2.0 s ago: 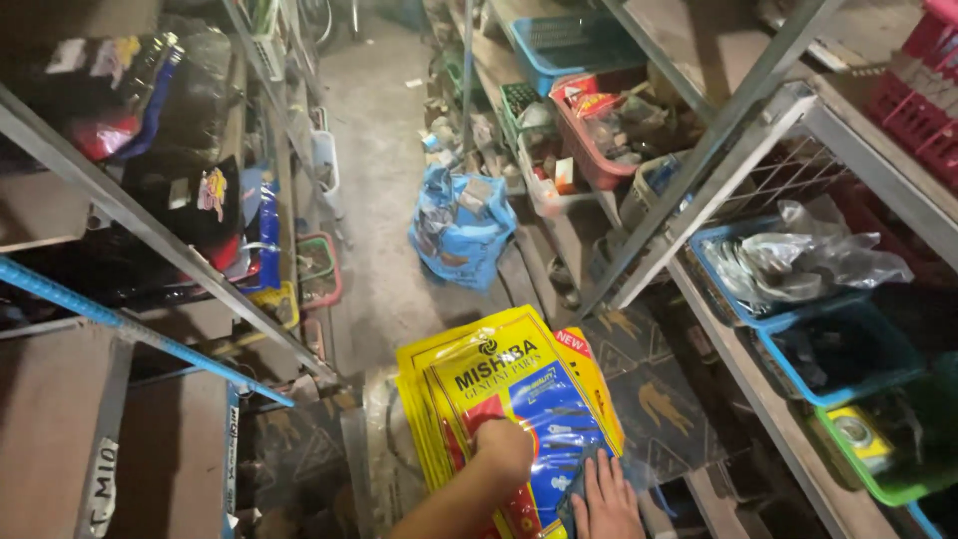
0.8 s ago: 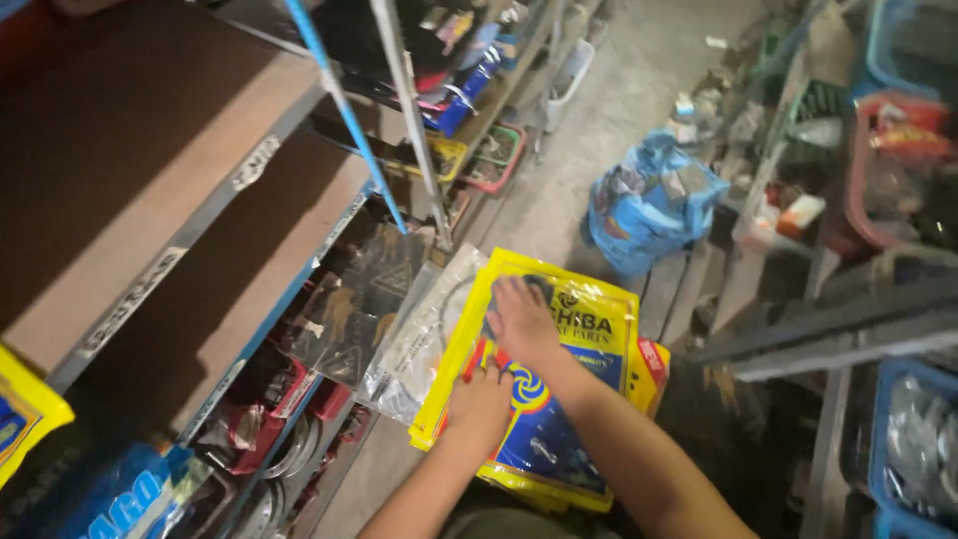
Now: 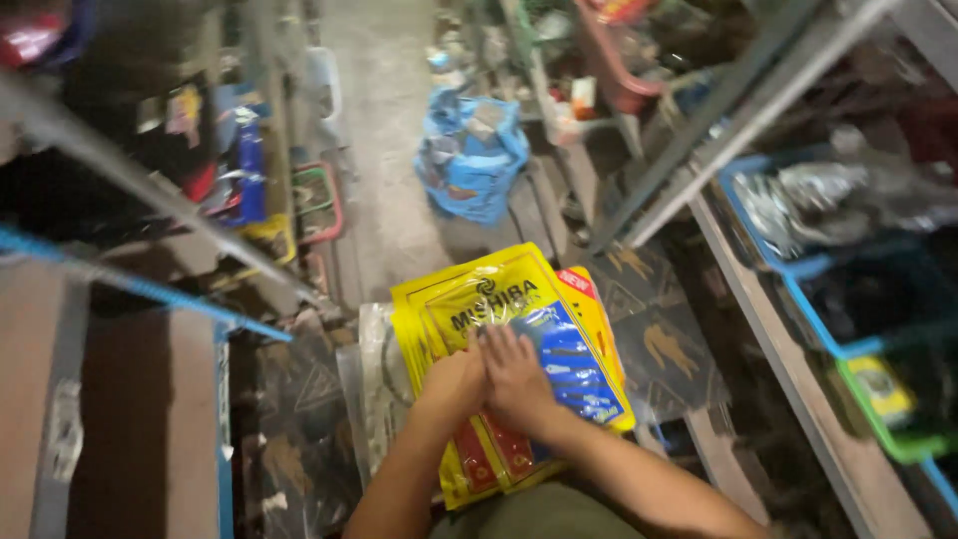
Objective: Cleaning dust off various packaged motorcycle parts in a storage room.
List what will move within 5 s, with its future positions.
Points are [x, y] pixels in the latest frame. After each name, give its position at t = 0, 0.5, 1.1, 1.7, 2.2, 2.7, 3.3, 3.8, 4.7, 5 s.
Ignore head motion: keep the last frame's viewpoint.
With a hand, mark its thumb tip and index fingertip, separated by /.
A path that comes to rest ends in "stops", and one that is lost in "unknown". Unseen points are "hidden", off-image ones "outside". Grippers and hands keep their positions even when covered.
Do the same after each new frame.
dark blue-grey cleaning cloth: [506, 344] [578, 420] [552, 291] [447, 329] [482, 299] [575, 355] [574, 410] [547, 326] [458, 340] [483, 297]
yellow Mishiba parts packet: [524, 374] [513, 377] [504, 368] [516, 378] stops
left hand: [475, 369]/[463, 334] [487, 379]/[468, 371] [506, 445]/[467, 389] [510, 467]/[474, 405] [499, 451]/[472, 404] [478, 411]/[448, 341] [471, 407]/[447, 342] [471, 411]/[444, 370] [507, 451]/[491, 445] [499, 434]/[464, 390]
right hand: [481, 376]/[477, 339] [545, 452]/[561, 405] [525, 321]/[535, 279] [440, 372]/[439, 356] [460, 321]/[453, 287] [544, 373]/[557, 333] [543, 444]/[552, 409] [521, 351]/[525, 315] [447, 377]/[424, 350] [459, 313]/[458, 280]

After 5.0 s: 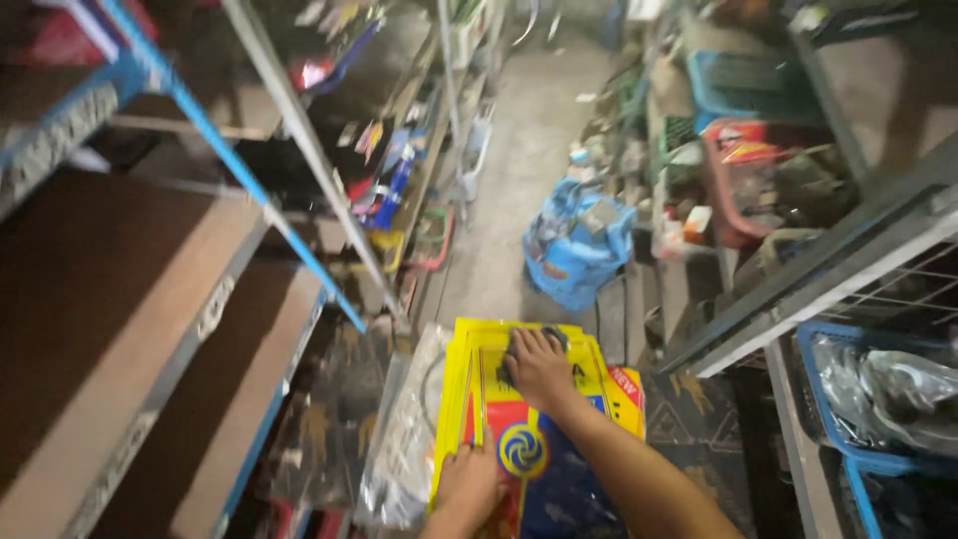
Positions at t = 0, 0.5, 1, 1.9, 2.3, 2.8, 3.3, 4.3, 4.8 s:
dark blue-grey cleaning cloth: [533, 352] [600, 445] [586, 501] [539, 354] [485, 379] [543, 356] [569, 442] [569, 362] [491, 368]
left hand: [501, 487]/[485, 430] [499, 468]/[494, 457] [505, 479]/[494, 461] [491, 483]/[469, 426] [490, 486]/[468, 432] [497, 468]/[475, 449] [495, 420]/[496, 377] [471, 406]/[484, 377] [467, 453]/[462, 412]
right hand: [507, 358]/[517, 329] [561, 447]/[593, 420] [546, 505]/[580, 477] [511, 368]/[521, 335] [463, 415]/[458, 380] [517, 367]/[527, 335] [532, 453]/[557, 418] [539, 374]/[555, 341] [464, 402]/[459, 370]

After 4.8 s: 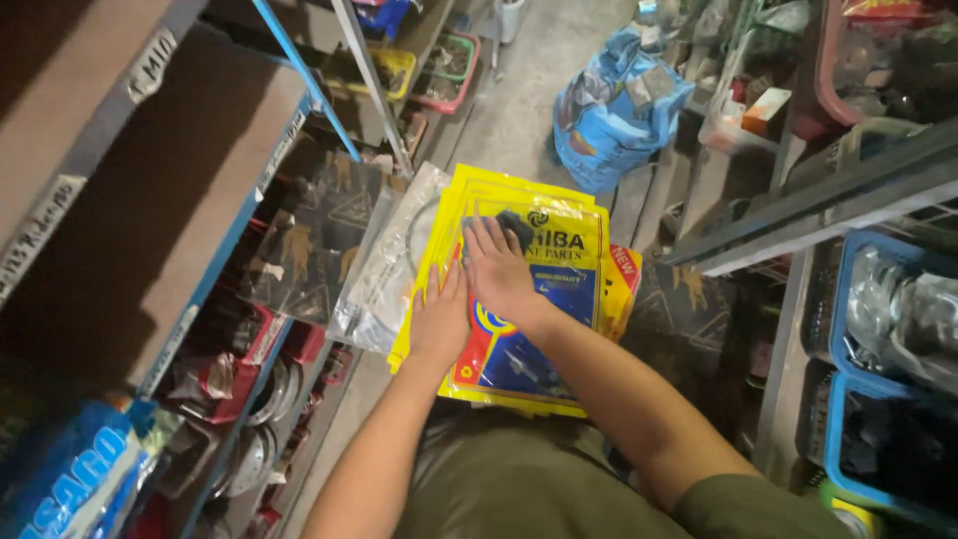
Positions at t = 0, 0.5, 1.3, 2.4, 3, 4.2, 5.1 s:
dark blue-grey cleaning cloth: [501, 235] [571, 243] [557, 379] [552, 221] [536, 210] [538, 365] [485, 216]
yellow Mishiba parts packet: [527, 307] [534, 308] [543, 302] [521, 295] [520, 294] [526, 291] [501, 302]
left hand: [459, 310]/[462, 271] [482, 289]/[471, 268] [515, 252]/[522, 221] [479, 312]/[465, 274] [476, 308]/[458, 271] [490, 268]/[491, 234] [448, 314]/[454, 290]
right hand: [467, 262]/[468, 230] [533, 253]/[551, 220] [515, 377]/[548, 358] [517, 231]/[537, 197] [505, 229]/[510, 192] [496, 369]/[529, 344] [451, 239]/[452, 210]

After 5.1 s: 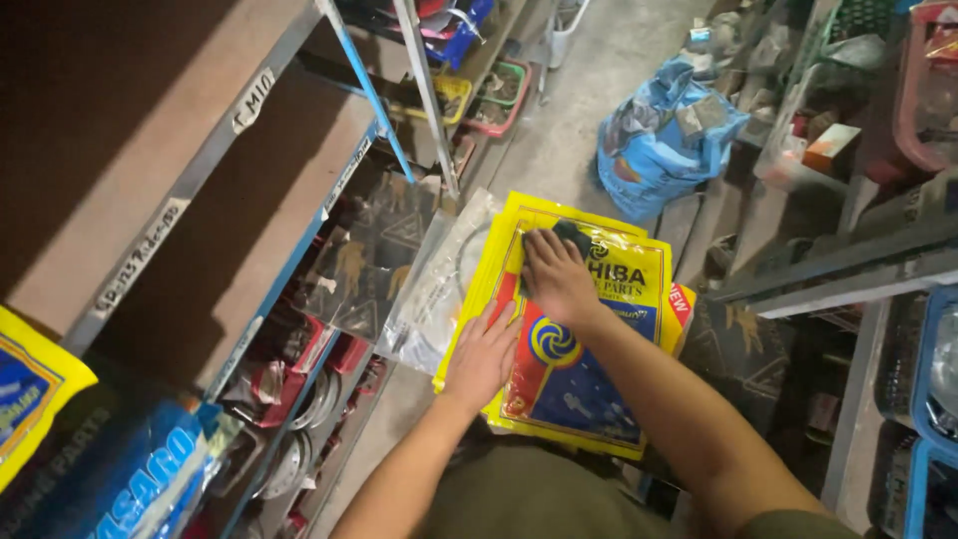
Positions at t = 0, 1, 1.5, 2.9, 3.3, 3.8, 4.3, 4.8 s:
dark blue-grey cleaning cloth: [558, 247] [578, 325] [625, 413] [569, 240] [640, 250] [624, 330] [619, 352] [645, 270]
yellow Mishiba parts packet: [572, 335] [601, 337] [596, 332] [586, 332] [595, 330] [594, 325] [593, 320] [586, 319]
left hand: [515, 344]/[523, 319] [570, 308]/[585, 288] [567, 323]/[577, 293] [551, 320]/[533, 278] [547, 314]/[547, 288] [551, 306]/[556, 280] [553, 306]/[563, 279] [547, 301]/[551, 271]
right hand: [522, 268]/[524, 239] [519, 329]/[540, 307] [579, 416]/[609, 394] [537, 278]/[536, 242] [606, 252]/[629, 226] [584, 333]/[616, 313] [573, 350]/[607, 331] [605, 272]/[632, 246]

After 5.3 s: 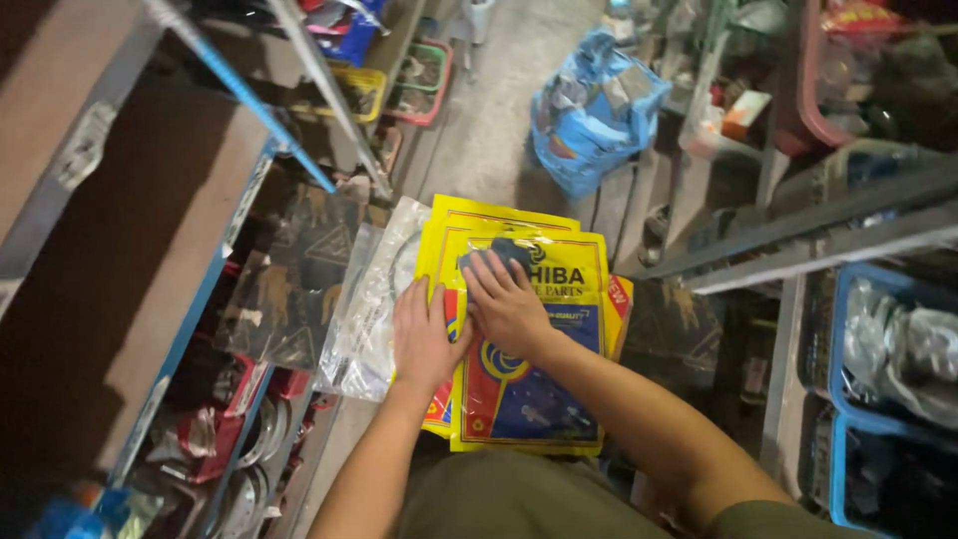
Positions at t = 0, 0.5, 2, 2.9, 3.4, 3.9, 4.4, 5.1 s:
dark blue-grey cleaning cloth: [498, 262] [546, 247] [583, 280] [476, 353] [518, 360] [575, 397] [487, 414] [567, 286]
left hand: [469, 322]/[440, 284] [462, 323]/[458, 292] [468, 313]/[471, 288] [453, 318]/[429, 282] [479, 331]/[473, 291] [476, 328]/[470, 289] stops
right hand: [468, 305]/[463, 268] [512, 258]/[526, 227] [550, 285]/[576, 255] [449, 405]/[446, 366] [506, 384]/[504, 345] [540, 397]/[577, 386] [453, 438]/[476, 400] [530, 303]/[555, 267]

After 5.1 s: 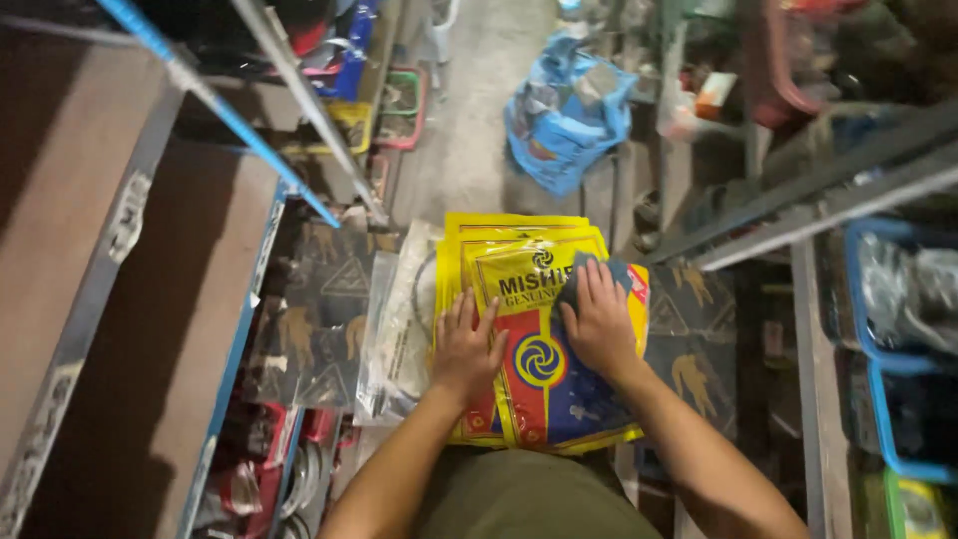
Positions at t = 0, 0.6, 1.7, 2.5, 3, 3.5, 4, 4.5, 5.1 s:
dark blue-grey cleaning cloth: [594, 284] [500, 276] [490, 266] [511, 366] [503, 327] [506, 258] [577, 285] [494, 268] [565, 430]
left hand: [509, 331]/[498, 299] [490, 332]/[475, 306] [472, 331]/[466, 303] [477, 331]/[467, 302] [469, 323]/[471, 301] [484, 330]/[471, 299] [486, 332]/[482, 307] [465, 327]/[447, 298] [504, 350]/[500, 313]
right hand: [561, 306]/[580, 268] [487, 315]/[476, 282] [465, 289]/[461, 257] [478, 396]/[491, 357] [481, 359]/[471, 327] [494, 284]/[482, 251] [560, 293]/[587, 265] [480, 282]/[490, 247] [539, 433]/[569, 400]

